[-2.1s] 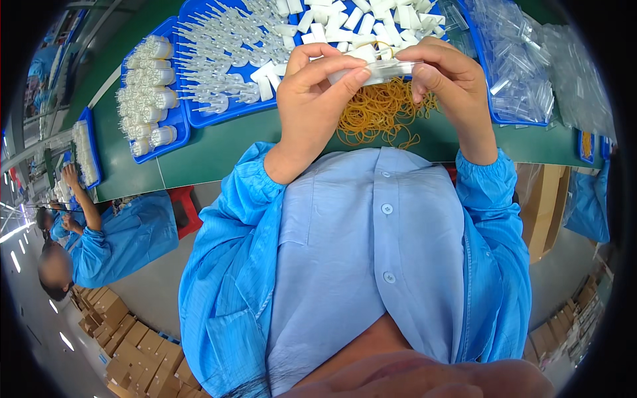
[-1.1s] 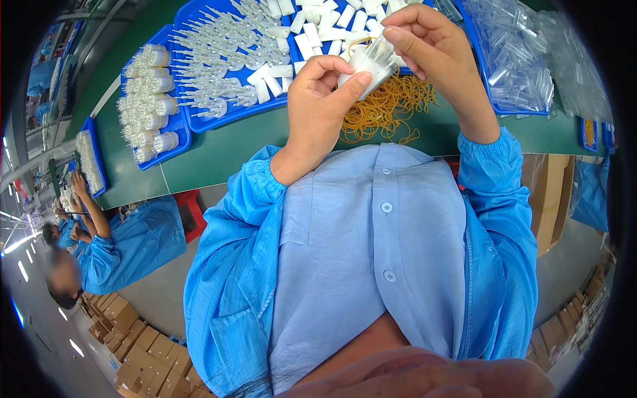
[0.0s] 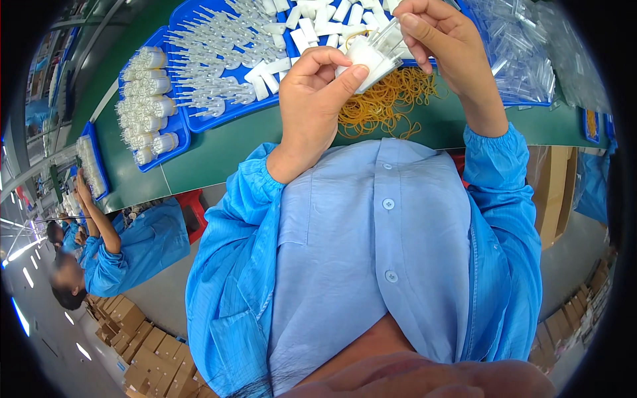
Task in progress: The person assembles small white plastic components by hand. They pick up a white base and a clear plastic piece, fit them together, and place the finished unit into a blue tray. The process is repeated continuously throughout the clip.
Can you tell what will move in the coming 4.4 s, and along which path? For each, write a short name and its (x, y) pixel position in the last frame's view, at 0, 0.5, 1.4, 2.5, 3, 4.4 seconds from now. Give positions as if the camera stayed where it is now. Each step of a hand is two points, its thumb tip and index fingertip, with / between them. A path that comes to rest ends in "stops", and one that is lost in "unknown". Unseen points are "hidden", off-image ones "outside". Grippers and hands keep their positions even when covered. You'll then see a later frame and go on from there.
white cylindrical cartridge assembly: (368, 61) (366, 60) (364, 58) (359, 62) (350, 52) (345, 46)
clear plastic sleeve: (387, 40) (388, 37) (384, 42) (365, 57) (356, 47) hidden
left hand: (361, 72)/(349, 62) (361, 72)/(349, 65) (367, 71)/(346, 63) (347, 65)/(345, 59) (331, 59)/(335, 53) (350, 64)/(324, 41)
right hand: (406, 15)/(398, 16) (408, 18)/(400, 14) (398, 23)/(389, 19) (361, 85)/(357, 9) (359, 76)/(359, 5) outside

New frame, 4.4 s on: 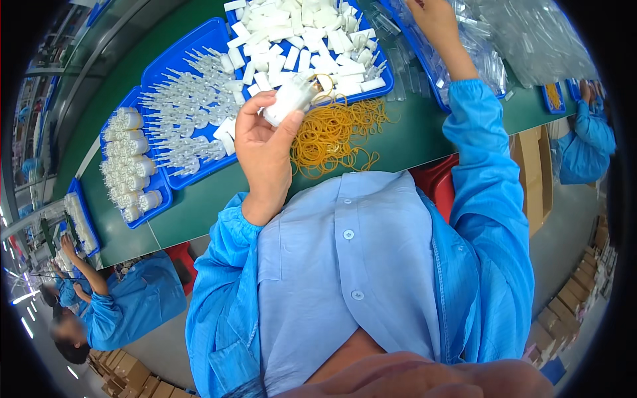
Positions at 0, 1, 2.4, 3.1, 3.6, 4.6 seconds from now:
white cylindrical cartridge assembly: (291, 99) (308, 107) hidden (296, 110) (298, 112) (296, 118)
clear plastic sleeve: hidden (353, 73) (353, 70) (342, 79) (337, 84) (322, 101)
left hand: (298, 115)/(272, 99) (315, 127)/(293, 109) unknown
right hand: (401, 2)/outside (379, 66)/(359, 53) (374, 63)/(354, 51) (365, 73)/(353, 59) (360, 75)/(347, 64) (348, 98)/(334, 81)

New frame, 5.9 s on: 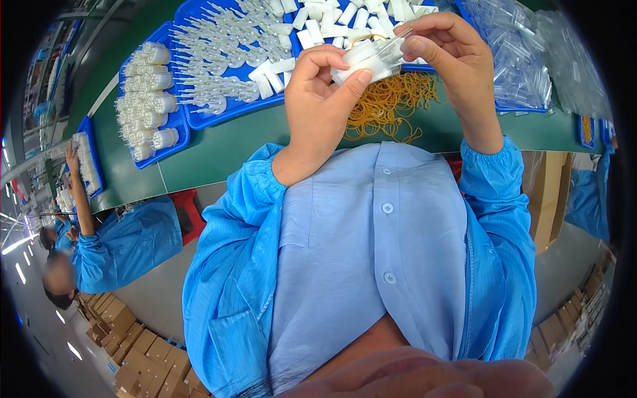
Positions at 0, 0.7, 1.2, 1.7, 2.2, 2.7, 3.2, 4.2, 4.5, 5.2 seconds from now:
white cylindrical cartridge assembly: (363, 63) (352, 55) (352, 59) (352, 57) (361, 55) (367, 61) (355, 56) (358, 63) stops
clear plastic sleeve: (389, 52) (363, 40) (357, 53) (356, 55) (365, 53) hidden hidden hidden hidden hidden
clear plastic sleeve: hidden hidden hidden hidden hidden hidden hidden (410, 45) (408, 41) (426, 37)
left hand: (368, 78)/(346, 65) (348, 67)/(346, 61) (336, 68)/(342, 57) (334, 64)/(342, 53) (338, 63)/(347, 47) (352, 64)/(353, 52) (364, 74)/(339, 45) (366, 88)/(343, 56) (365, 90)/(340, 58) (366, 85)/(339, 55)
right hand: (414, 41)/(410, 28) (367, 69)/(372, 7) (361, 84)/(356, 9) (359, 81)/(356, 27) (373, 92)/(389, 6) (373, 82)/(377, 38) (469, 11)/(471, 7) (438, 43)/(419, 29) (439, 41)/(418, 30) (445, 45)/(429, 24)

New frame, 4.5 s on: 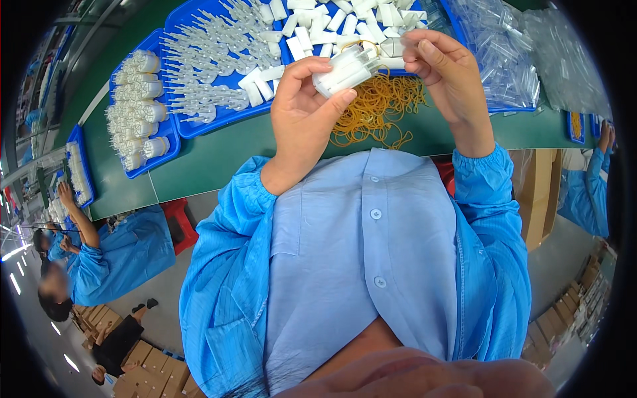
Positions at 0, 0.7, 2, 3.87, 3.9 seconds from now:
clear plastic sleeve: (396, 47) (414, 42) (388, 60) (354, 45) (350, 45)
left hand: (354, 97)/(329, 65) (355, 91)/(328, 62) (354, 93)/(333, 65) (342, 74)/(325, 69) (340, 74)/(324, 69)
right hand: (427, 46)/(406, 35) (433, 49)/(417, 29) (416, 64)/(404, 43) (368, 66)/(370, 20) (361, 76)/(364, 20)

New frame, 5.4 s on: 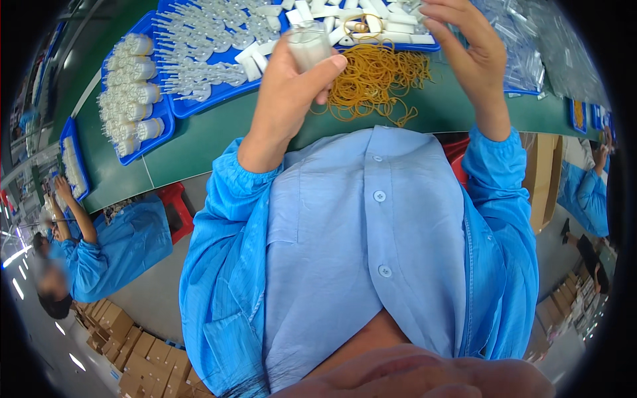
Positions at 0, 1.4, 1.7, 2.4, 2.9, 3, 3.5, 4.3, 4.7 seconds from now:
white cylindrical cartridge assembly: (310, 47) (315, 63) (342, 76) (329, 65) (344, 63) (366, 80) (323, 72) (137, 139) (137, 139)
left hand: (339, 62)/(328, 47) (355, 97)/(352, 76) (348, 97)/(338, 65) (335, 45)/(353, 57) (373, 76)/(360, 49) (383, 89)/(373, 48) (348, 111)/(311, 34) (150, 141)/(122, 150) (154, 127)/(126, 142)
right hand: (424, 36)/(422, 19) (371, 38)/(372, 29) (393, 14)/outside (435, 112)/(427, 70) (382, 92)/outside (369, 90)/(387, 4) (333, 103)/(331, 19) (362, 70)/(353, 48) (370, 72)/(360, 53)

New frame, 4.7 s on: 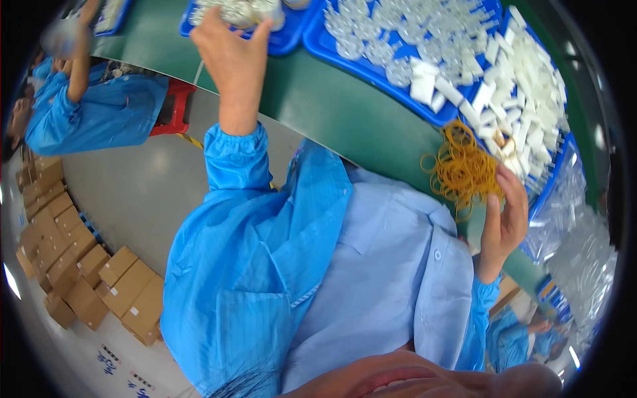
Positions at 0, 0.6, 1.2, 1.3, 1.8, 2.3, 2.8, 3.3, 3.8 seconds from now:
clear round base with prongs: hidden hidden hidden hidden (483, 122) (507, 131) (503, 124) (509, 157) (507, 153)
white plastic wedge piece: hidden hidden hidden hidden (524, 155) (539, 157) (542, 164) (551, 183) (554, 179)
left hand: (269, 23)/(227, 8) (420, 92)/(406, 87) (396, 77)/(386, 71) (398, 77)/(392, 72) (479, 94)/(485, 95) (501, 129)/(504, 115) (497, 134)/(502, 99) (495, 168)/(509, 132) (496, 167)/(507, 131)
right hand: (492, 194)/(499, 177) (517, 198)/(521, 194) (463, 110)/(463, 101) (458, 99)/(458, 89) (520, 155)/(522, 143) (537, 162)/(547, 148) (540, 167)/(549, 153) (552, 196)/(559, 182) (554, 190)/(566, 183)

